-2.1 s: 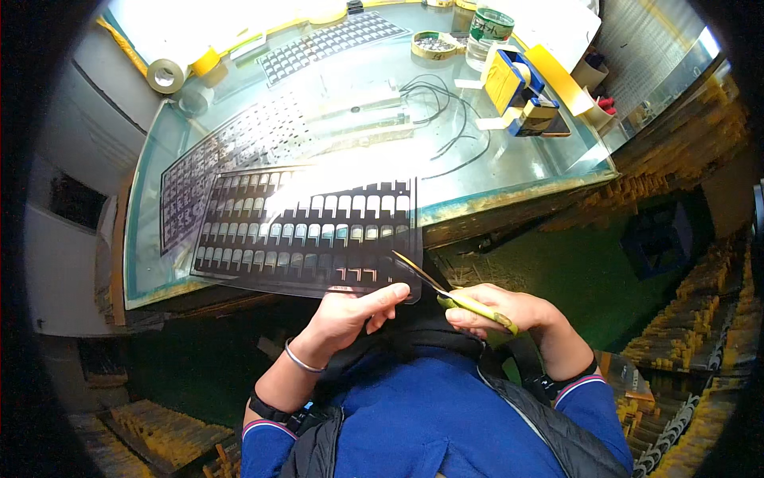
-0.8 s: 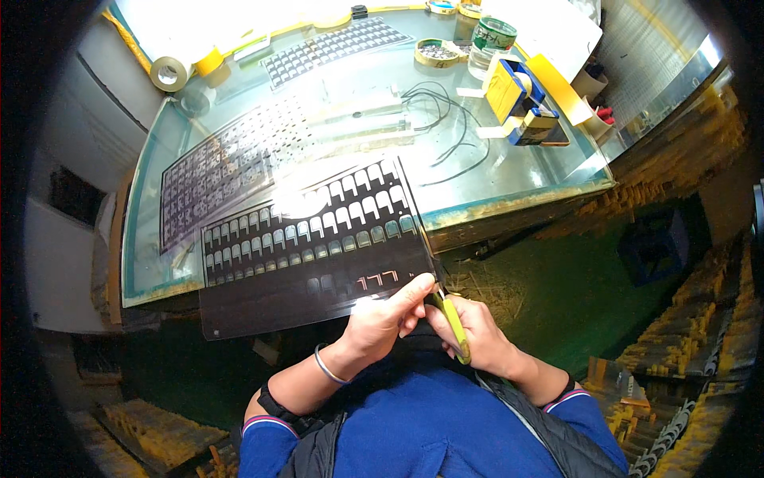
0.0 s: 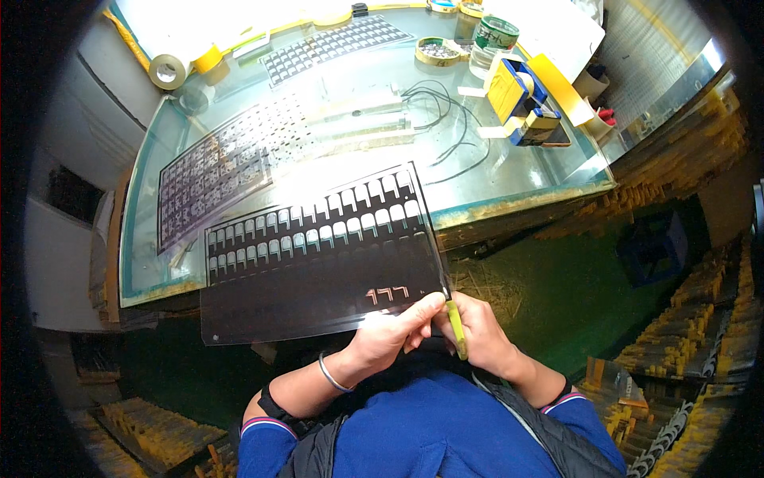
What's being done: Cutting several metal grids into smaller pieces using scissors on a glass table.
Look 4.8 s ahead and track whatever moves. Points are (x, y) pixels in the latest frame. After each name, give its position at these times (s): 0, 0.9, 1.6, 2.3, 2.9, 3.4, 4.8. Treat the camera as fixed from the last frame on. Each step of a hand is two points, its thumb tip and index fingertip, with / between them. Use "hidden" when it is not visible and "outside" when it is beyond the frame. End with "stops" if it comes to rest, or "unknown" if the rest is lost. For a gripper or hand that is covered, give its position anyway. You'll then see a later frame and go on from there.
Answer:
green-handled scissors: (450, 301) (456, 292) (461, 278) (476, 243) (472, 251) (538, 226) (462, 284)
black grid sheet with arched slots: (320, 257) (331, 270) (337, 281) (372, 274) (372, 274) (374, 279) (298, 228)
left hand: (435, 295)/(434, 320) (451, 318)/(456, 336) (461, 332)/(459, 351) (486, 335)/(491, 358) (475, 333)/(485, 353) (480, 350)/(481, 368) (386, 257)/(397, 268)
right hand: (436, 315)/(441, 321) (440, 315)/(443, 311) (447, 306)/(441, 297) (430, 294)/(426, 281) (451, 278)/(434, 281) (529, 232)/(496, 226) (455, 299)/(429, 307)

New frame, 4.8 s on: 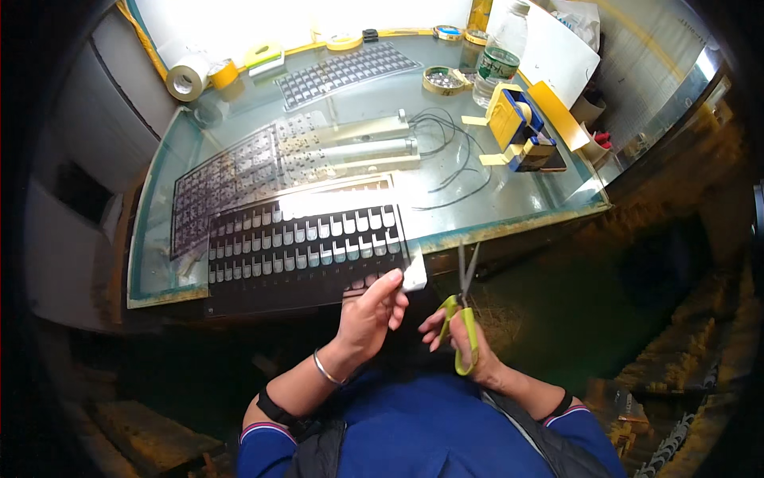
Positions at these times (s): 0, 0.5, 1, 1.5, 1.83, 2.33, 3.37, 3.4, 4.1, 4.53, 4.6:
green-handled scissors: (462, 301) (446, 305) (441, 306) (445, 316) (446, 316) (446, 313) (460, 304) (461, 303) (474, 289) (488, 290) (491, 291)
black grid sheet with arched slots: (310, 244) (330, 256) (329, 270) (312, 250) (314, 247) (324, 256) (340, 282) (341, 282) (348, 294) (334, 281) (330, 276)
left hand: (392, 274)/(401, 285) (432, 269)/(438, 277) (436, 277)/(440, 284) (427, 285)/(425, 294) (424, 287)/(421, 298) (430, 301)/(426, 314) (447, 332)/(442, 346) (448, 333)/(442, 347) (456, 357)/(447, 370) (435, 364)/(413, 376) (427, 364)/(406, 375)
right hand: (455, 314)/(430, 323) (433, 315)/(408, 316) (423, 316)/(415, 295) (439, 335)/(432, 341) (431, 337)/(442, 349) (432, 327)/(443, 341) (446, 329)/(445, 328) (446, 329)/(445, 328) (460, 303)/(454, 313) (475, 303)/(484, 323) (481, 304)/(492, 324)

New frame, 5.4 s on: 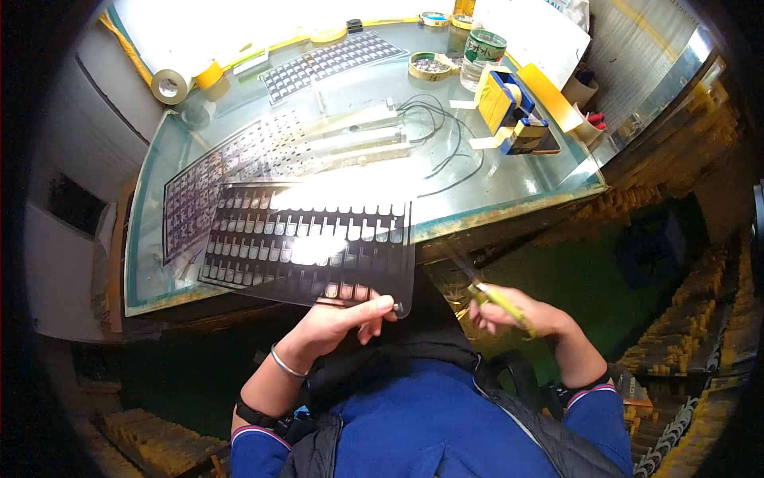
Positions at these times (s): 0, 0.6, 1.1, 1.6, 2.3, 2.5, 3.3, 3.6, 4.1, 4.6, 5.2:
green-handled scissors: (480, 289) (446, 308) (448, 305) (446, 294) (437, 297) (437, 299) (452, 299) (453, 295) (456, 286) (461, 276) (480, 237)
black grid sheet with arched slots: (308, 244) (311, 247) (311, 248) (305, 250) (309, 258) (310, 258) (326, 268) (331, 272) (334, 278) (341, 282) (390, 268)
left hand: (387, 301)/(388, 318) (399, 297)/(395, 311) (404, 300)/(397, 312) (413, 280)/(418, 289) (418, 281)/(424, 292) (419, 282)/(425, 295) (441, 302)/(440, 321) (447, 311)/(445, 329) (452, 320)/(451, 337) (459, 328)/(459, 346) (497, 327)/(505, 345)
right hand: (480, 309)/(478, 314) (446, 326)/(458, 336) (447, 322)/(470, 336) (431, 312)/(450, 329) (424, 314)/(434, 331) (427, 316)/(437, 328) (434, 314)/(440, 318) (435, 313)/(438, 315) (436, 315)/(441, 309) (440, 295)/(434, 287) (443, 274)/(433, 269)

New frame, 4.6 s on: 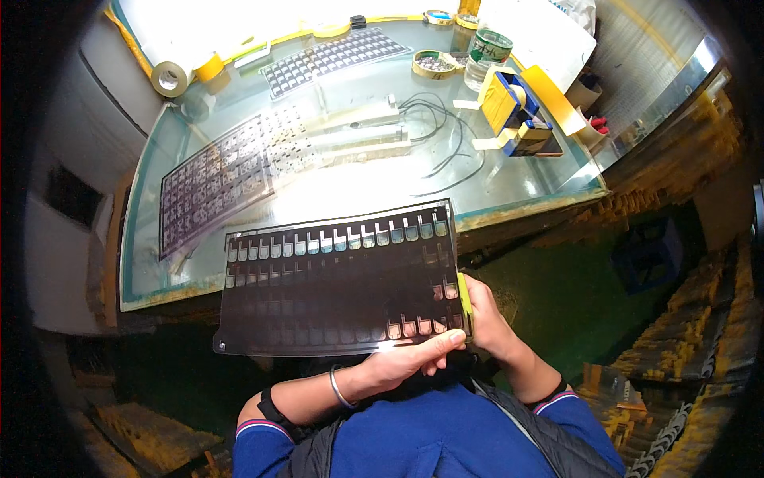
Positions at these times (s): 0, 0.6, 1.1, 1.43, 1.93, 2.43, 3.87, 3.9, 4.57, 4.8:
green-handled scissors: (461, 278) (481, 239) (542, 222) (518, 229) (473, 168) (471, 167) (463, 289) stops
black grid sheet with arched slots: (340, 282) (387, 267) (379, 266) (383, 148) (307, 158) (311, 55) (342, 52) stops
clear sheet with black dots: (254, 153) (254, 153) (254, 153) (254, 153) (254, 153) (254, 153) (251, 219) (242, 219) (205, 208) (212, 197)
left hand: (458, 331)/(457, 348) (497, 331)/(503, 349) (489, 338)/(483, 358) (355, 282)/(363, 283) (234, 212)/(237, 200) (238, 76)/(228, 75) (347, 228)/(371, 236) (339, 218)/(365, 226) (189, 204)/(211, 203) (222, 210)/(256, 204)
right hand: (440, 297)/(434, 288) (443, 275)/(433, 270) (508, 230)/(510, 227) (470, 249)/(475, 248) (443, 183)/(447, 184) (446, 180)/(451, 187) (447, 311)/(440, 303) (445, 312)/(437, 304) (443, 307)/(437, 303) (449, 305)/(440, 301)

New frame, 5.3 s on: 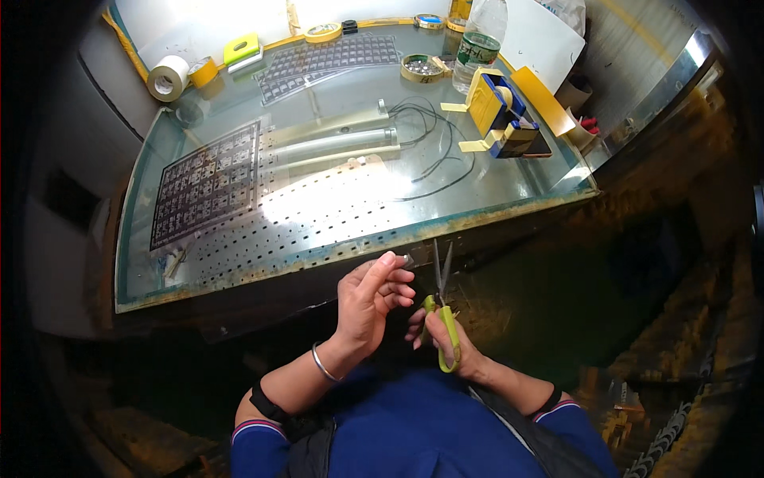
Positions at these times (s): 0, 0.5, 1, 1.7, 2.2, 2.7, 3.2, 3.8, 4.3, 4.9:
green-handled scissors: (441, 304) (427, 295) (428, 299) (429, 309) (428, 304) (432, 303) (442, 298) (451, 292) (455, 290) (466, 287)
clear sheet with black dots: (298, 239) (306, 243) (305, 248) (295, 237) (297, 246) (302, 256) (313, 265) (327, 275) stops
left hand: (386, 257)/(404, 261) (414, 262)/(418, 272) (421, 269)/(417, 283) (400, 285)/(397, 295) (408, 285)/(411, 290) (415, 299)/(419, 307) (425, 316)/(427, 325) (436, 332)/(439, 342) (437, 337)/(439, 347) (421, 349)/(418, 361)
right hand: (430, 312)/(411, 321) (413, 304)/(395, 304) (412, 310)/(399, 309) (413, 329)/(425, 343) (412, 318)/(420, 334) (416, 317)/(421, 331) (427, 315)/(430, 325) (434, 303)/(437, 320) (435, 301)/(438, 322) (452, 298)/(461, 321)

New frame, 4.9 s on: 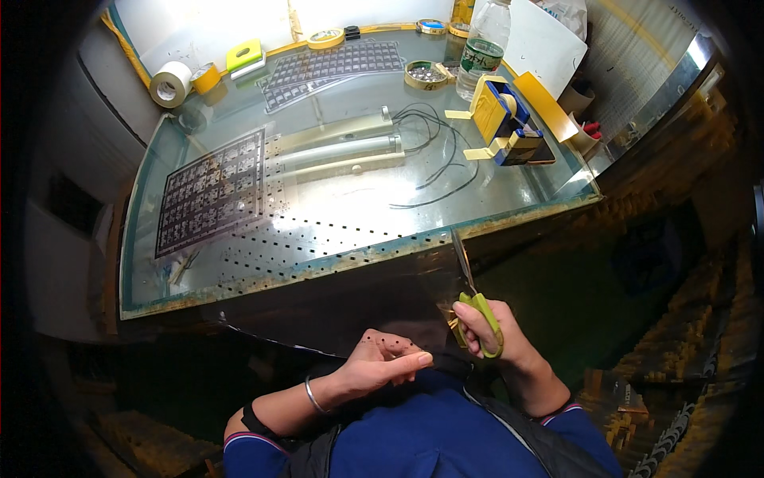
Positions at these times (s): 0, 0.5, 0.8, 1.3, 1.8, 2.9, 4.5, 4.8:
green-handled scissors: (473, 294) (495, 298) (487, 296) (434, 321) (436, 317) (426, 309) (442, 294) (446, 286)
clear sheet with black dots: (328, 282) (316, 263) (297, 249) (305, 251) (303, 253) (296, 261) (322, 289) (328, 288)
left hand: (429, 356)/(425, 368) (393, 363)/(383, 369) (377, 309)/(382, 323) (386, 308)/(391, 318) (393, 309)/(395, 319) (411, 292)/(419, 304) (442, 338)/(446, 351) (449, 346)/(451, 360)
right hand: (459, 305)/(467, 328) (485, 317)/(499, 332) (479, 316)/(476, 325) (435, 341)/(449, 350) (431, 335)/(455, 347) (416, 330)/(425, 342) (424, 311)/(433, 324) (425, 296)/(430, 311)

